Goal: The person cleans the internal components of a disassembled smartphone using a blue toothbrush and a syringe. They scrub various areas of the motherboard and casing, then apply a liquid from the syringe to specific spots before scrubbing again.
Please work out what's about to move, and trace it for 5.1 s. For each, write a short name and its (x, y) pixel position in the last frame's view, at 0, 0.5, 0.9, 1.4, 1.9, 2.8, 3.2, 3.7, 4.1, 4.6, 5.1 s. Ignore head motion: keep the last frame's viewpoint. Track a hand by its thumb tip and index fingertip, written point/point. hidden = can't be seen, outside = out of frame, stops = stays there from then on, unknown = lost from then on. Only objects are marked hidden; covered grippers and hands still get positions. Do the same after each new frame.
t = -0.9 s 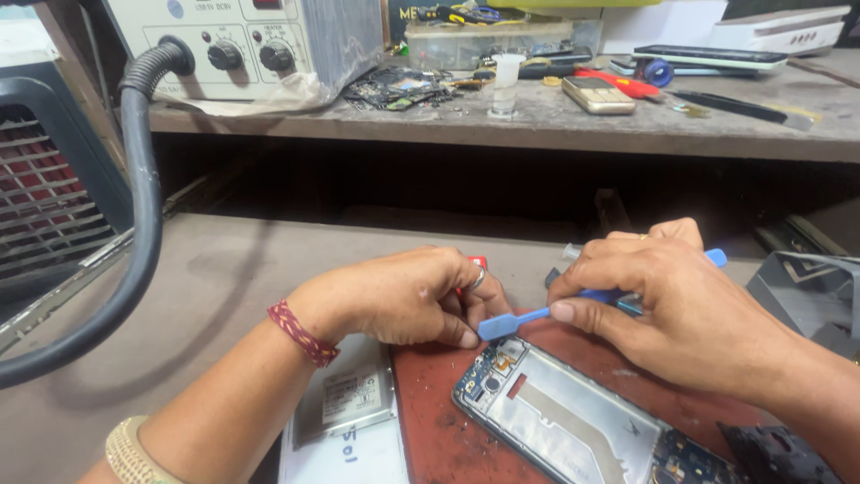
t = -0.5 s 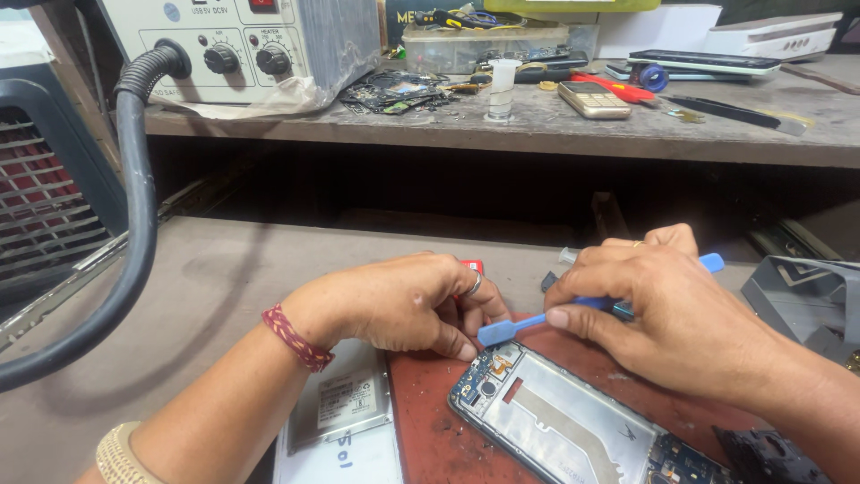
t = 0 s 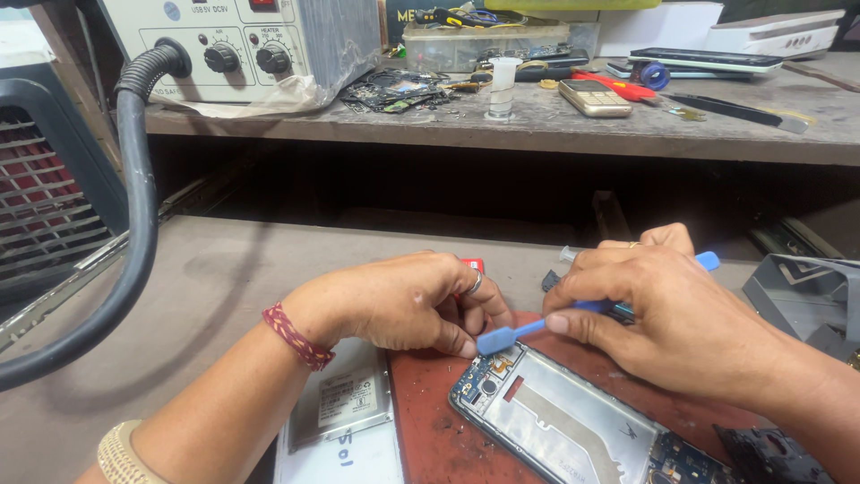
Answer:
blue toothbrush: (591, 307) (597, 305) (599, 295) (604, 297) (609, 305) (603, 319) (603, 316) (600, 326) (605, 311) stops
right hand: (556, 325)/(555, 322) (562, 324)/(560, 319) (566, 314)/(566, 311) (566, 314)/(566, 313) (571, 320)/(564, 316) (568, 342)/(562, 333) (558, 338)/(553, 329) (556, 349)/(552, 342) (559, 327)/(557, 318) stops

